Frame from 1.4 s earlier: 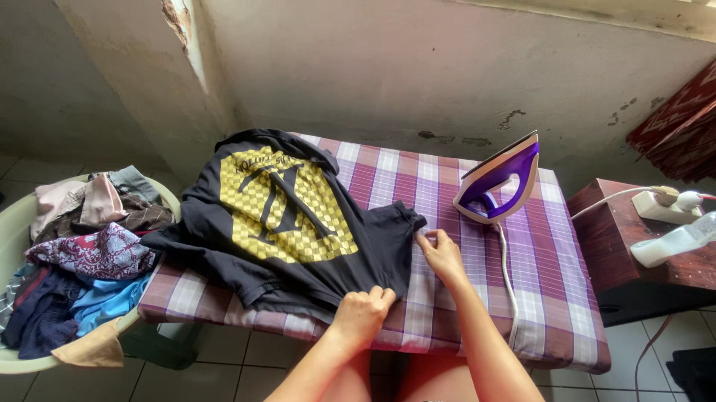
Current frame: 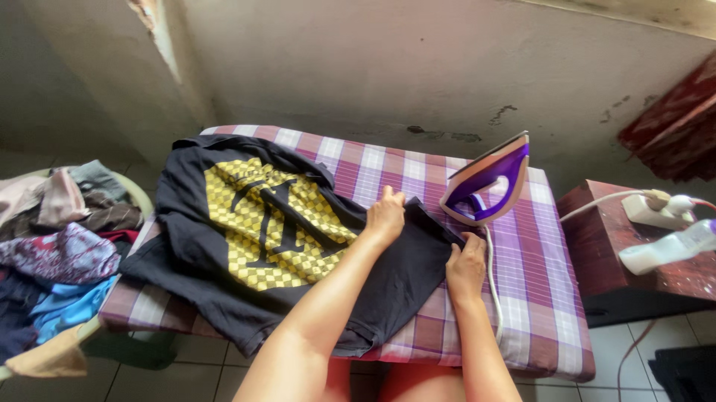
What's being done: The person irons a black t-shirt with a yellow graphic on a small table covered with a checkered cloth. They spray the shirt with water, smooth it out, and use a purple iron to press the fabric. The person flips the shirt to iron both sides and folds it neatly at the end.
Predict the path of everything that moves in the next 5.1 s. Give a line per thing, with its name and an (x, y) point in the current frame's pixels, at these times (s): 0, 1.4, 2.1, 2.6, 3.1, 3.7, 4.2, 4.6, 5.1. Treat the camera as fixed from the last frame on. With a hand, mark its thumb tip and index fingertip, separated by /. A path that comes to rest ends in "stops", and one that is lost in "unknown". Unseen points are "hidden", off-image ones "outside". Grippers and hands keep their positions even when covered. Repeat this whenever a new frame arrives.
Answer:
black t-shirt with yellow graphic: (280, 232) (276, 237) (273, 234) (273, 234) (273, 234) (280, 236) (398, 207) (333, 196) (382, 158)
purple iron: (489, 184) (485, 179) (408, 238) (442, 262) (460, 193) (491, 185) stops
left hand: (403, 208)/(401, 202) (397, 305)/(389, 284) (387, 313)/(380, 310) (394, 279)/(390, 279) (439, 294)/(418, 246) (424, 256)/(423, 246) (377, 146)/(407, 136) (142, 36)/(193, 11) (34, 21)/outside
right hand: (454, 243)/(465, 233) (485, 188)/(499, 185) (403, 217)/(411, 210) (444, 237)/(446, 232) (468, 178)/(469, 171) (497, 200)/(510, 196) (378, 221)/(384, 190) (524, 215)/(521, 187) outside

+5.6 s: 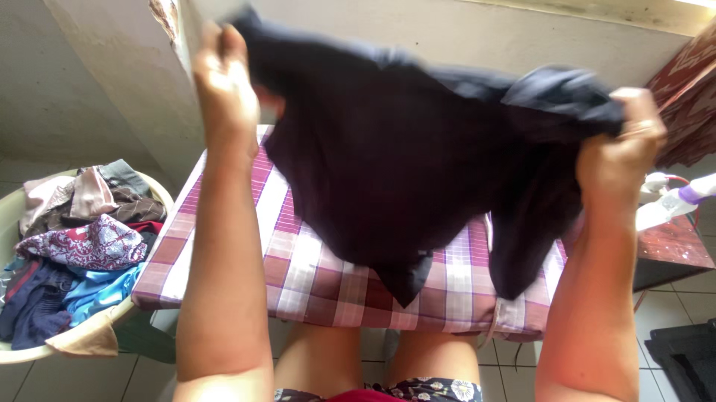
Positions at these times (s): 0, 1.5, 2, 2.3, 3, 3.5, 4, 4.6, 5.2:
black t-shirt with yellow graphic: (408, 156) (382, 268) stops
left hand: (235, 30)/(242, 28) (310, 262)/(305, 251) (348, 189)/(327, 188) (348, 185)/(343, 182) (343, 214)/(333, 212) (327, 204)/(323, 207) (328, 205)/(326, 207) (333, 209)/(330, 212) (331, 210)/(329, 212)
right hand: (610, 134)/(605, 112) (431, 269)/(430, 259) (380, 197)/(395, 174) (386, 195)/(395, 189) (389, 213)/(406, 204) (398, 207)/(403, 208) (401, 209)/(404, 209) (401, 213)/(405, 210) (402, 217)/(406, 213)

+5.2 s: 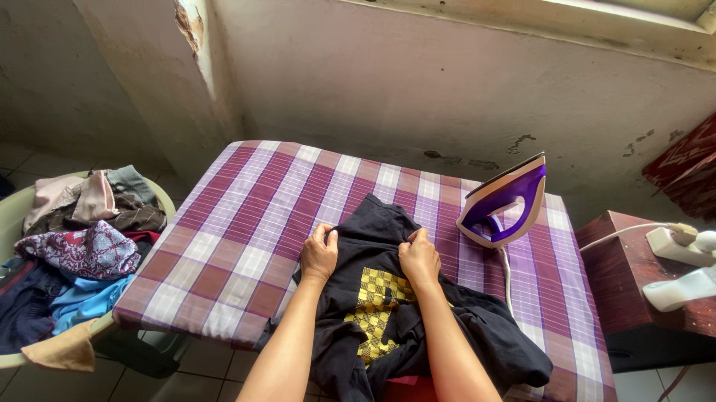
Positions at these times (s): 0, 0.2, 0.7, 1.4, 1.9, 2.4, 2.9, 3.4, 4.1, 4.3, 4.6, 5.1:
purple iron: (505, 204) (505, 204) (505, 204) (504, 201) (498, 196) (495, 196) (494, 194) (440, 239) (372, 227) (390, 218) (383, 227) (460, 222)
left hand: (334, 232)/(332, 233) (343, 242)/(338, 244) (377, 208)/(372, 204) (356, 229)/(344, 218) (356, 225)/(347, 223) (352, 225)/(346, 225) (353, 225)/(346, 223) (347, 228)/(341, 215) (324, 257)/(311, 248) (322, 257)/(311, 248) (320, 256)/(310, 245) (334, 246)/(325, 248)
right hand: (408, 245)/(413, 240) (415, 258)/(424, 255) (415, 237)/(428, 224) (507, 212)/(538, 205) (505, 202)/(510, 201) (504, 205)/(511, 206) (500, 196)/(505, 198) (433, 220)/(432, 216) (369, 201)/(368, 204) (388, 198)/(387, 197) (384, 203)/(383, 206) (466, 199)/(466, 201)

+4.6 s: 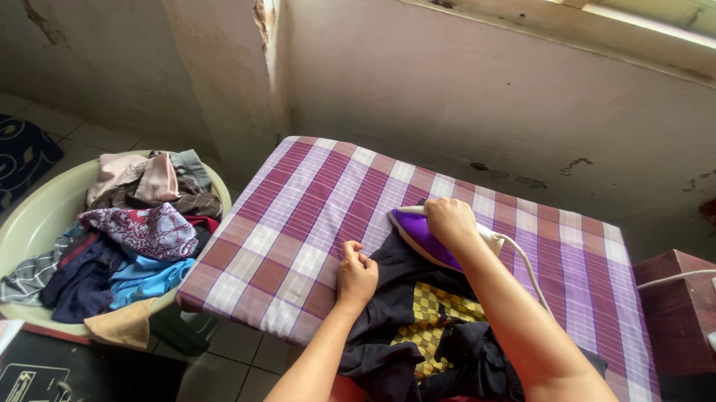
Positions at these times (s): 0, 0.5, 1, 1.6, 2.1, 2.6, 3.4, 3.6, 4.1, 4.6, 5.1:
black t-shirt with yellow graphic: (436, 318) (436, 321) (442, 322) (442, 340) (435, 334) (354, 174) (375, 252) (376, 252) (380, 256) (366, 257) (359, 255)
purple iron: (439, 237) (522, 243) (553, 234) (557, 244) (557, 244) (557, 244) (557, 244) (557, 244) (547, 248) (491, 299) (492, 348)
left hand: (368, 258)/(359, 245) (382, 249)/(371, 249) (407, 237)/(389, 230) (437, 289)/(455, 283) (350, 267)/(357, 257) (367, 66)/(366, 43) (421, 347)/(422, 350) (432, 362)/(426, 357) (434, 351)/(435, 333) (420, 354)/(421, 353) (418, 357)/(412, 350)
right hand: (438, 212)/(435, 214) (525, 218)/(525, 219) (567, 229)/(567, 237) (497, 289)/(491, 257) (432, 271)/(433, 261) (555, 55)/(539, 26) (492, 288)/(503, 286) (505, 291)/(519, 284) (532, 242)/(542, 242) (473, 261)/(487, 258) (478, 299)/(486, 294)

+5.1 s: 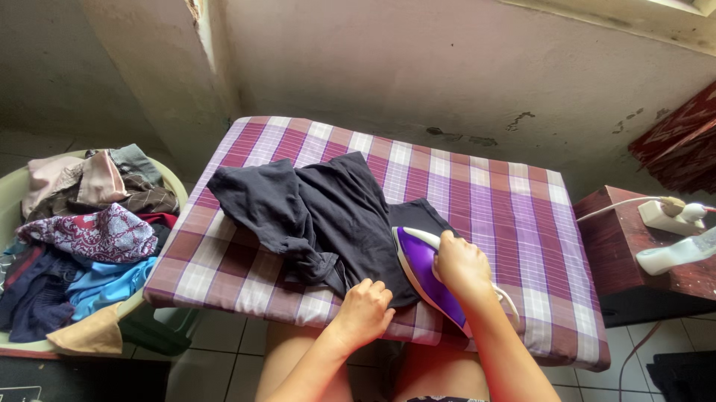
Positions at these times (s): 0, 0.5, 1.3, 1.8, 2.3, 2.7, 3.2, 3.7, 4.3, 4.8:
black t-shirt with yellow graphic: (324, 227) (331, 227) (337, 227) (336, 221) (330, 194) (390, 204) (381, 230) (373, 230) (380, 229) (369, 234)
purple iron: (439, 277) (449, 234) (540, 191) (610, 184) (610, 184) (610, 184) (610, 184) (532, 187) (538, 191) (538, 188)
left hand: (391, 313)/(385, 307) (390, 310)/(381, 305) (425, 304)/(419, 266) (434, 214)/(440, 207) (239, 27)/(226, 5) (262, 51)/(262, 31) (314, 261)/(276, 253) (325, 274)/(292, 259) (315, 262)/(300, 250) (287, 262)/(258, 263)
right hand: (440, 252)/(447, 247) (448, 211)/(449, 204) (530, 193)/(531, 199) (500, 237)/(520, 218) (512, 204)/(514, 184) (485, 123)/(497, 102) (432, 267)/(452, 285) (521, 200)/(543, 202) (528, 206)/(559, 203) (411, 277)/(434, 277)

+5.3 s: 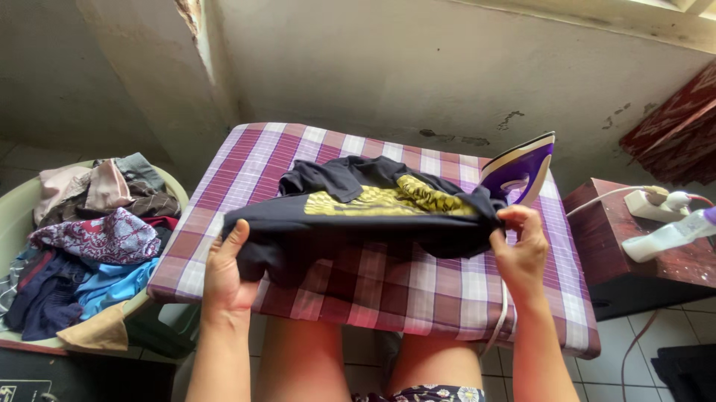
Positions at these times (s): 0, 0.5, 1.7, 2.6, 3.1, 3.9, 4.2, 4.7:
black t-shirt with yellow graphic: (364, 212) (364, 228) (356, 246) (404, 29) (356, 204) (348, 209) (351, 212) (351, 214)
left hand: (244, 225)/(253, 216) (259, 234)/(267, 229) (170, 195)/(184, 196) outside (232, 262)/(228, 246) (348, 288)/(352, 256) (327, 284)/(340, 259) (368, 297)/(377, 286)
right hand: (493, 232)/(500, 220) (444, 264)/(457, 263) (503, 292)/(476, 280) (676, 1)/outside (523, 279)/(525, 267) (444, 259)/(448, 241) (453, 275)/(477, 254) (474, 284)/(481, 273)

